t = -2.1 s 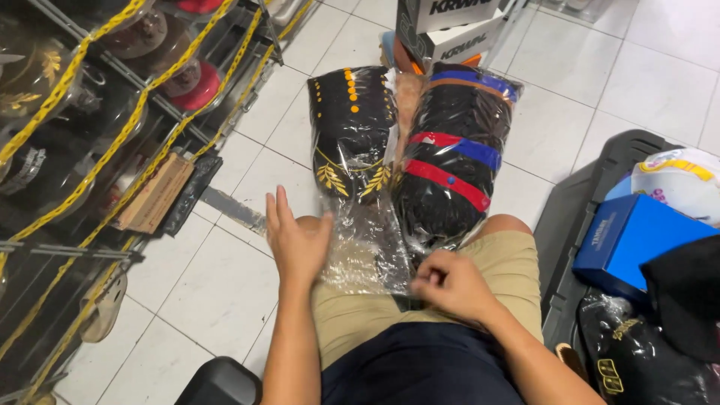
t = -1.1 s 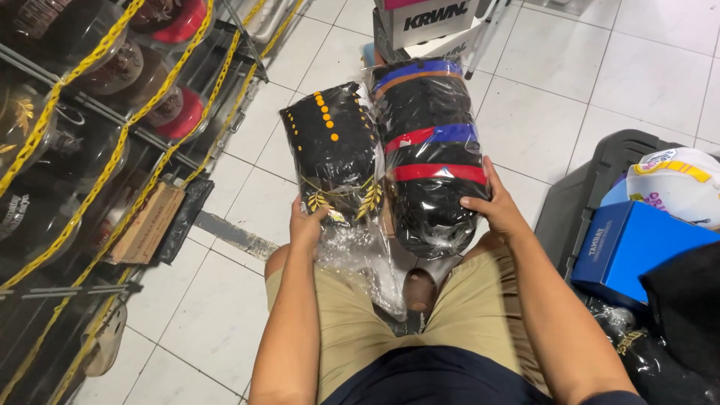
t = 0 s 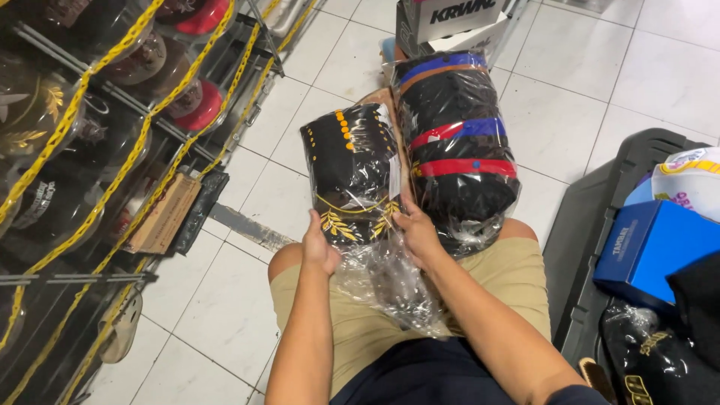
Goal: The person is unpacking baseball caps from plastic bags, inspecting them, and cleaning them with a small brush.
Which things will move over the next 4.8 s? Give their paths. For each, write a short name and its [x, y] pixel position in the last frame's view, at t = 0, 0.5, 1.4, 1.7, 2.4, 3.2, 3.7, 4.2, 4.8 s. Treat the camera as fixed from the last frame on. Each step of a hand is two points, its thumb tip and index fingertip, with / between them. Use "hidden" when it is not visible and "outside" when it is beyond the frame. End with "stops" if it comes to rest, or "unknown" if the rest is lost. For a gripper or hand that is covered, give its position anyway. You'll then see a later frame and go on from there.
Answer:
left hand: [307, 209]/[329, 200] [324, 208]/[331, 203] [353, 327]/[338, 333] [369, 339]/[366, 343] [408, 304]/[387, 295] [368, 246]/[360, 210] [352, 239]/[343, 252] [384, 263]/[355, 243] [390, 235]/[379, 246]
right hand: [396, 213]/[402, 193] [380, 239]/[408, 218] [438, 249]/[447, 268] [409, 208]/[390, 215] [388, 242]/[419, 196] [403, 194]/[407, 220] [412, 240]/[390, 201] [404, 249]/[419, 253] [386, 261]/[402, 261]

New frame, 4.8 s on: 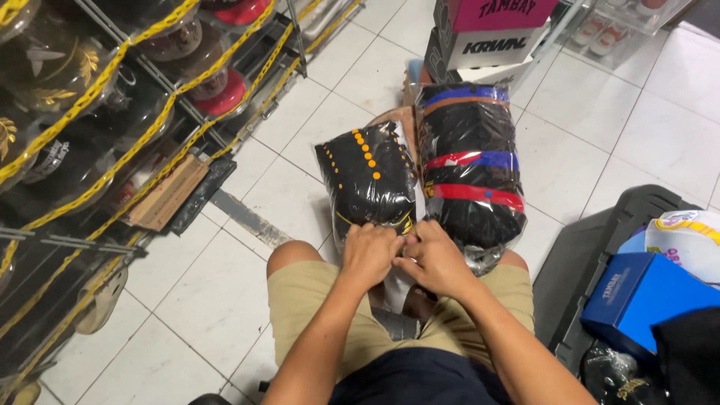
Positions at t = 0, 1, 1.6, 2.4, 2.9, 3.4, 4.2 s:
left hand: [403, 237]/[390, 247] [393, 264]/[377, 275] [395, 243]/[380, 209] [388, 247]/[382, 257] [384, 246]/[368, 258] [392, 228]/[370, 242] [364, 210]/[355, 224]
right hand: [397, 262]/[411, 264] [376, 260]/[364, 224] [390, 228]/[396, 214] [390, 227]/[389, 225] [395, 257]/[389, 224] [383, 252]/[394, 240] [419, 250]/[425, 259]

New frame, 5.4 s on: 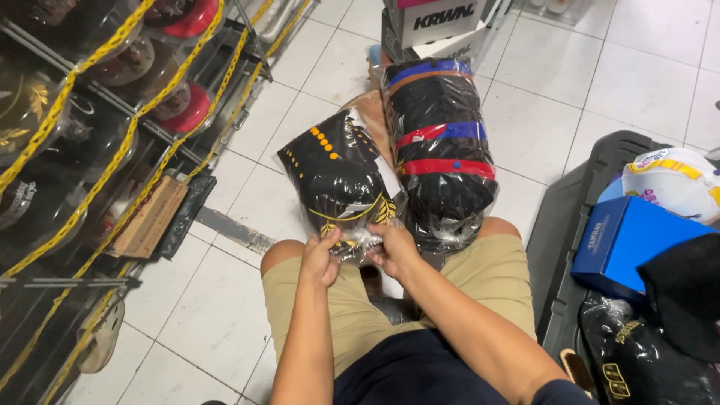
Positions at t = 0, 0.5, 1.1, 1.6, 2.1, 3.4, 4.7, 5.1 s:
plastic bag of black caps with gold leaves and orange buttons: [341, 182] [350, 181] [359, 206] [396, 189] [602, 143] outside outside outside
left hand: [339, 227]/[331, 227] [305, 268]/[324, 236] [303, 224]/[352, 198] [328, 214]/[367, 192] [408, 252]/[425, 229] unknown
right hand: [370, 222]/[383, 223] [405, 248]/[412, 225] [422, 281]/[425, 247] [463, 276]/[470, 247] [627, 263]/[634, 248] outside outside outside

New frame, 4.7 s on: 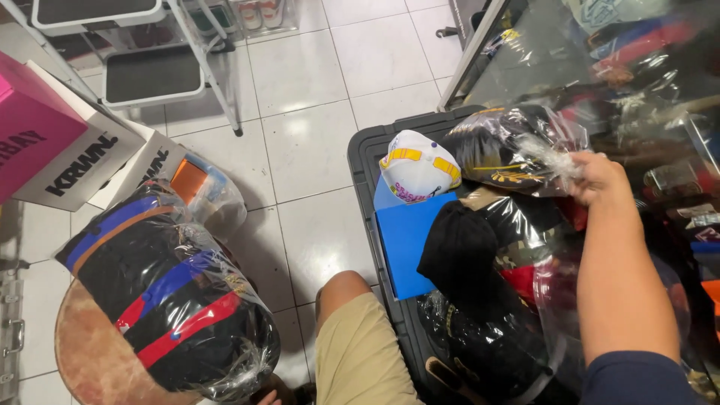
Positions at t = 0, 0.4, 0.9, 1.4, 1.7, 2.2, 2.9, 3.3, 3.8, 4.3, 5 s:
plastic bag of black caps with gold leaves and orange buttons: [515, 150] [511, 176] stops
black cap with holographic sticker: [464, 253] [464, 253] [464, 253] [467, 248] [472, 246] [275, 342] [222, 387] [315, 334] outside [224, 403] [235, 399]
small wooden brush: [448, 378] [448, 378] [448, 378] [448, 378] [448, 378] [448, 378] [448, 378] [448, 378] [448, 378] [448, 378] [465, 382]
right hand: [574, 156]/[574, 155] [609, 204]/[652, 164] [525, 302]/[537, 279] [505, 286]/[510, 284] [493, 296]/[495, 290] outside outside outside outside outside [473, 397]/[478, 382]

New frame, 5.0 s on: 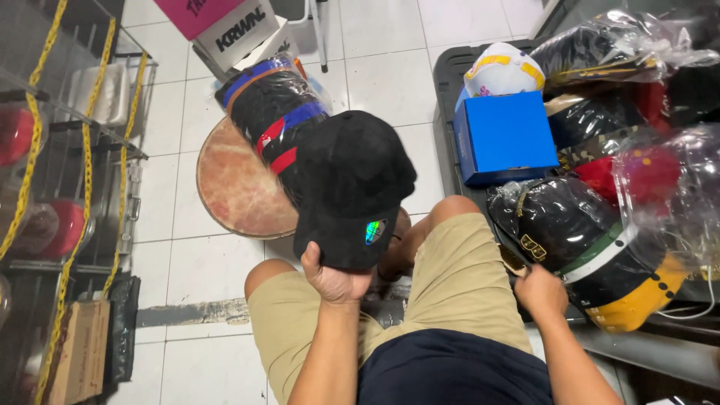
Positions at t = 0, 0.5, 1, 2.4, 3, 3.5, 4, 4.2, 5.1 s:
black cap with holographic sticker: [352, 186] [362, 188] [369, 192] [361, 200] [321, 192] [332, 199] [317, 197] [322, 210] [326, 210]
black cap with small white logo: hidden hidden hidden hidden hidden hidden hidden [273, 227] [287, 235]
small wooden brush: [515, 264] [512, 248] [408, 203] [351, 172] [374, 265] [363, 256] [339, 293] [397, 165] [387, 133]
left hand: [312, 244]/[324, 205] [306, 240]/[330, 205] [324, 237]/[342, 202] [386, 265]/[383, 248] [244, 264]/[286, 209] [252, 264]/[289, 209] [255, 282]/[300, 232] [274, 289]/[290, 235] [319, 279]/[320, 246]
right hand: [523, 273]/[528, 266] [514, 269]/[527, 267] [430, 215]/[430, 186] [382, 184]/[386, 157] [408, 276]/[395, 267] [392, 260]/[384, 239] [378, 281]/[372, 257] [422, 193]/[421, 166] [412, 154]/[407, 137]

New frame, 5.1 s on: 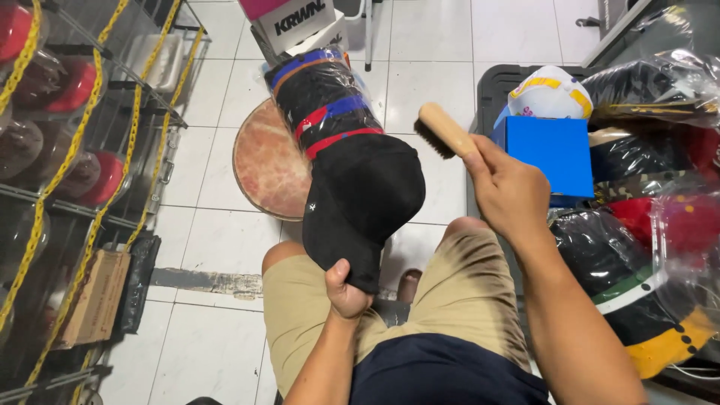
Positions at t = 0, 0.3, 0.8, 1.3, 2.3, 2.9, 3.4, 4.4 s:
black cap with holographic sticker: [362, 202] [360, 205] [372, 203] [369, 160] [368, 69] [369, 92] [360, 92] [402, 75]
black cap with small white logo: [321, 219] [316, 220] [322, 213] [316, 182] hidden hidden [303, 94] [348, 52]
small wooden brush: [448, 132] [389, 173] [398, 150] [410, 72] [386, 168] [467, 61] [510, 112] hidden
left hand: [344, 268]/[350, 236] [350, 278]/[352, 243] [358, 275]/[358, 239] [359, 245]/[358, 216] [285, 99]/[313, 80] [290, 123]/[325, 96] [300, 133]/[327, 106] [370, 147]/[389, 112]
right hand: [464, 158]/[462, 142] [417, 193]/[419, 168] [432, 167]/[439, 162] [433, 90]/[438, 79] [408, 181]/[407, 157] [478, 94]/[478, 81] [514, 147]/[518, 136] [517, 245]/[523, 245]

